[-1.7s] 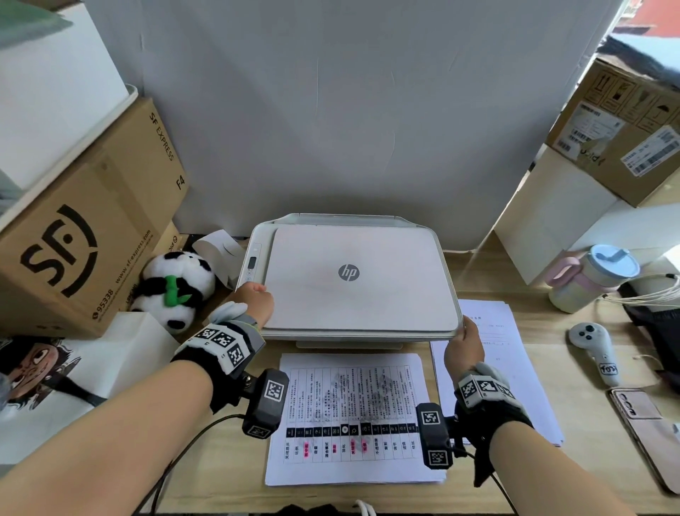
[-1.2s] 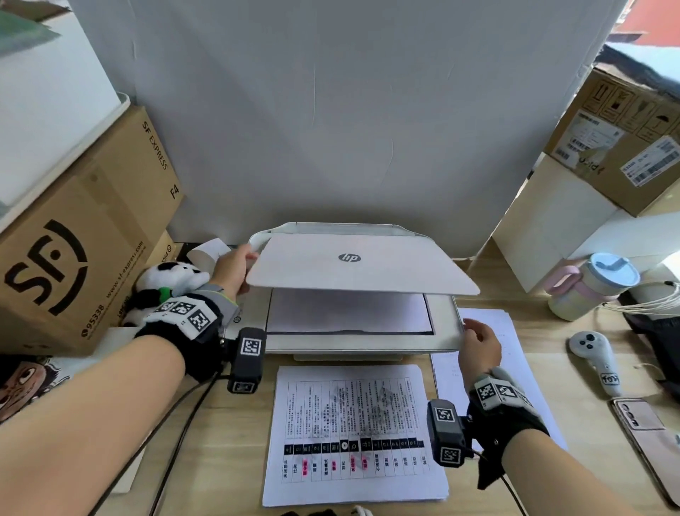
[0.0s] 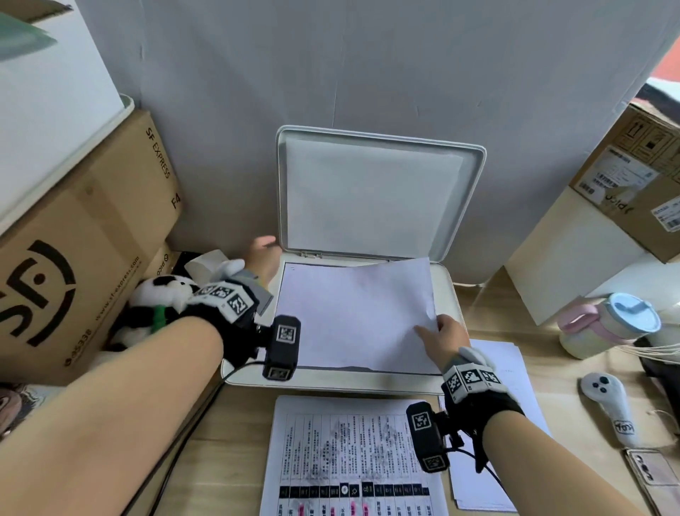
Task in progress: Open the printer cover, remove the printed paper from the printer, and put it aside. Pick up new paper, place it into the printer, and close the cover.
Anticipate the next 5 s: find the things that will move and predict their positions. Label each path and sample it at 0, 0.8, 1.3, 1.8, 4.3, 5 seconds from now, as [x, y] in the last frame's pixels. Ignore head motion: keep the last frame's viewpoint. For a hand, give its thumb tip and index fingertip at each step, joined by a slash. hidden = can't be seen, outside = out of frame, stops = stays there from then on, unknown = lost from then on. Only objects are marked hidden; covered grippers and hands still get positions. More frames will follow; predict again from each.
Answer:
sheet with plain printed text: [357, 316] [379, 309] [372, 363] [397, 358] [513, 457] [513, 457]
left hand: [276, 250]/[275, 238] [274, 293]/[292, 297] [282, 348]/[282, 321] [294, 329]/[293, 319] [271, 431]/[263, 437] [275, 438]/[270, 435]
right hand: [418, 326]/[428, 334] [458, 325]/[458, 315] [450, 371]/[454, 348] [459, 395]/[460, 407] [424, 456]/[425, 451] [426, 459]/[420, 446]

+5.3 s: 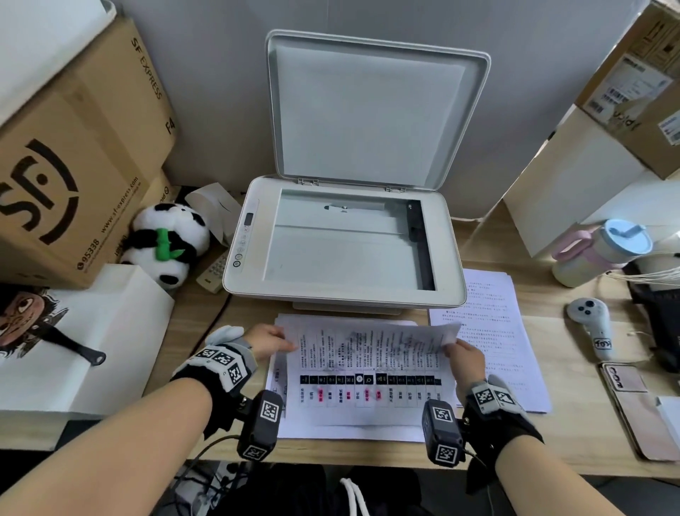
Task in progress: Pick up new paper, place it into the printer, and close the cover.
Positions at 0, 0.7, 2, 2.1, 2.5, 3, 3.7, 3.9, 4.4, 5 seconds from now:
white HP printer cover: [372, 112] [372, 112] [372, 112] [372, 112] [372, 112] [372, 112] [367, 123] [366, 143] [359, 215] [356, 242]
sheet with black band and pink highlights: [369, 373] [375, 213] [348, 238] [348, 238] [348, 239] [350, 240] [350, 240] [350, 240] [350, 240] hidden
left hand: [297, 347]/[286, 340] [264, 160]/[279, 184] [291, 260]/[295, 243] [292, 258]/[296, 241] [292, 259]/[295, 242] [286, 189]/[276, 165] [257, 108]/[264, 94] [245, 122]/[257, 123] [242, 204]/[256, 205] [241, 236]/[241, 251]
right hand: [444, 354]/[436, 344] [470, 221]/[463, 221] [401, 265]/[414, 246] [401, 265]/[414, 246] [400, 265]/[414, 243] [435, 246]/[447, 237] [462, 253]/[459, 244] [471, 244]/[460, 238] [485, 241]/[470, 247] [479, 276]/[466, 274]

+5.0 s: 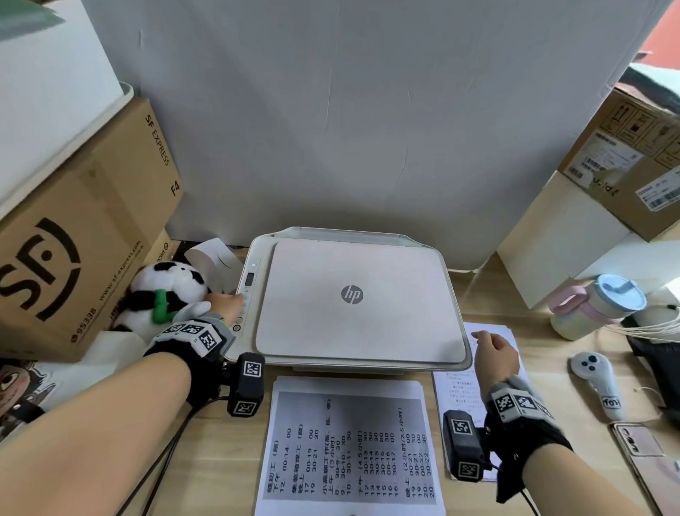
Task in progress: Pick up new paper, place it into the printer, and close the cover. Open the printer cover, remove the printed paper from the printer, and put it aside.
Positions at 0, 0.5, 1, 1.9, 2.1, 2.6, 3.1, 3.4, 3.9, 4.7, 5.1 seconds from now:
white HP printer cover: [358, 300] [358, 300] [358, 300] [358, 300] [358, 300] [358, 300] [358, 300] [358, 300] [358, 300] [359, 301] [363, 266]
left hand: [242, 297]/[241, 312] [239, 296]/[241, 312] [223, 324]/[234, 334] [227, 349]/[217, 332] [227, 348]/[217, 332] [226, 348]/[217, 331] [226, 347]/[218, 330] [226, 348]/[217, 331] [231, 349]/[217, 333] [260, 311]/[258, 319] [256, 243]/[260, 255]
right hand: [484, 338]/[470, 334] [476, 340]/[468, 342] [470, 358]/[463, 346] [469, 356]/[464, 345] [470, 356]/[466, 345] [469, 356]/[466, 345] [469, 354]/[464, 345] [468, 353]/[464, 344] [470, 354]/[467, 345] [472, 362]/[467, 352] [476, 337]/[470, 330]

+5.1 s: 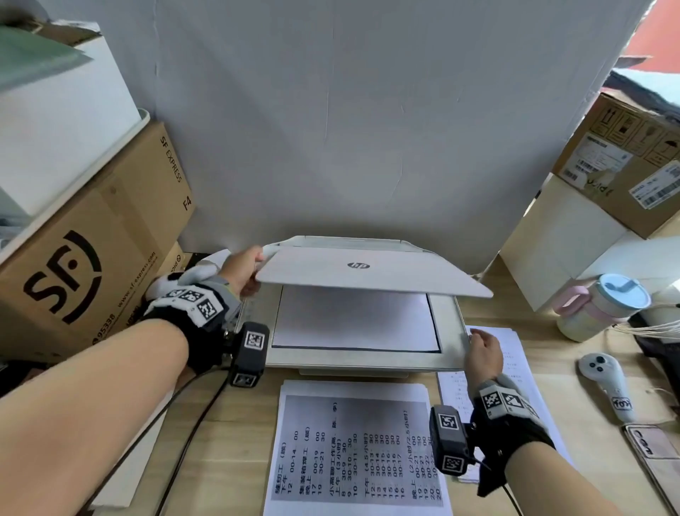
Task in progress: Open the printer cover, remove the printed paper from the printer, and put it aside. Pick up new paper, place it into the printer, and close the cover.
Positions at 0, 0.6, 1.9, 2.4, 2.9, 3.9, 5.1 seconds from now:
white HP printer cover: [364, 270] [372, 198] [369, 191] stops
sheet with black band and pink highlights: [356, 317] [355, 301] [364, 301] [374, 332] [470, 299] [506, 405] [502, 364]
left hand: [262, 251]/[266, 262] [282, 175]/[285, 175] [278, 274]/[293, 275] [287, 331]/[296, 308] [332, 314]/[341, 315] [286, 413]/[296, 410] [285, 424]/[279, 416]
right hand: [477, 337]/[472, 331] [417, 305]/[428, 300] [443, 303]/[442, 295] [446, 343]/[453, 332] [501, 368]/[504, 377] [516, 477]/[507, 482] [423, 425]/[419, 420]

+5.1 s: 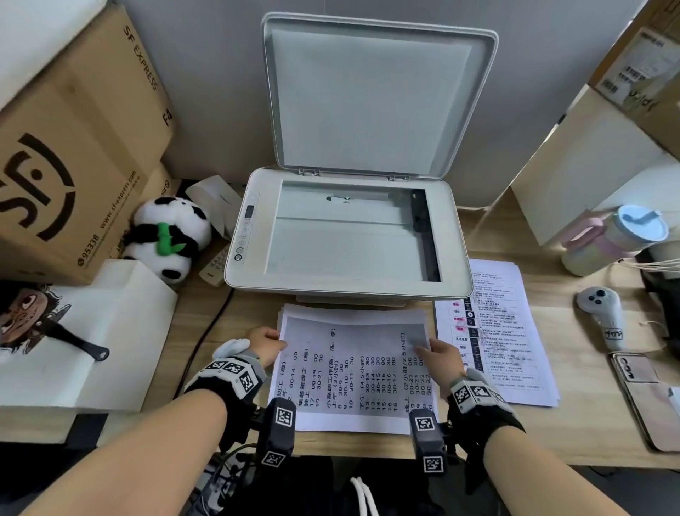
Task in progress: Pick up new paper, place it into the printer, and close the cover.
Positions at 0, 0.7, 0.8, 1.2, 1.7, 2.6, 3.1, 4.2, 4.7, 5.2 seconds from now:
white HP printer cover: [373, 98] [373, 98] [373, 98] [373, 98] [373, 98] [373, 98] [373, 98] [365, 192] [360, 233] [360, 233]
sheet with gray timetable: [355, 368] [386, 245] [382, 208] [354, 221] [352, 240] [352, 228] [351, 227] [352, 245] hidden hidden
left hand: [283, 345]/[277, 338] [300, 214]/[300, 220] [286, 166]/[292, 175] [276, 237]/[280, 229] [301, 248]/[299, 228] [310, 243]/[301, 209] [310, 244]/[300, 211] [255, 164]/[263, 170] [240, 223]/[242, 229] [244, 224]/[242, 232]
right hand: [417, 349]/[412, 344] [485, 231]/[483, 235] [494, 200]/[487, 200] [431, 245]/[426, 240] [413, 259]/[419, 238] [394, 253]/[408, 228] [395, 252]/[408, 226] [503, 209]/[470, 215] [470, 254]/[461, 265] [467, 255]/[462, 255]

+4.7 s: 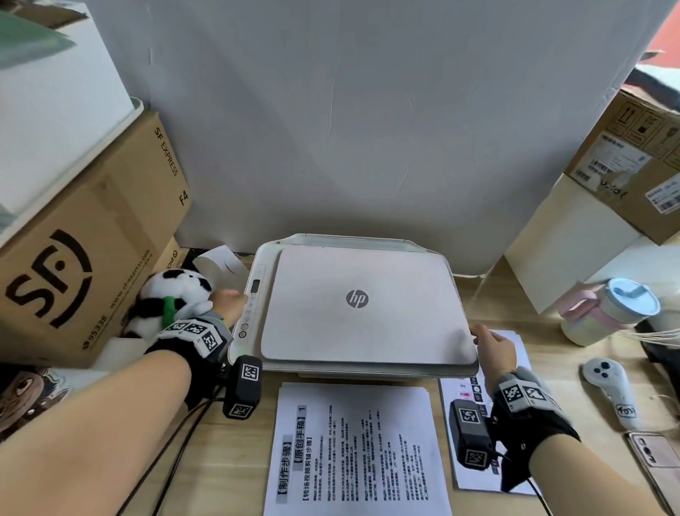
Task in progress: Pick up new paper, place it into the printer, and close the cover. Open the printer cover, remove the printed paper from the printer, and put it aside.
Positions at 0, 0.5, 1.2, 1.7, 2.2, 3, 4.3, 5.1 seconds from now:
white HP printer cover: [363, 304] [363, 304] [363, 304] [363, 304] [363, 304] [363, 304] [362, 305] [375, 227]
left hand: [246, 299]/[248, 304] [250, 300]/[246, 306] [230, 336]/[233, 336] [229, 352]/[225, 346] [229, 351]/[225, 346] [230, 352]/[225, 344] [259, 338]/[262, 331] [244, 196]/[269, 208]
right hand: [472, 330]/[464, 341] [469, 330]/[464, 330] [478, 362]/[469, 349] [476, 366]/[471, 352] [477, 368]/[471, 353] [478, 368]/[474, 354] [478, 366]/[473, 354] [480, 335]/[469, 323]

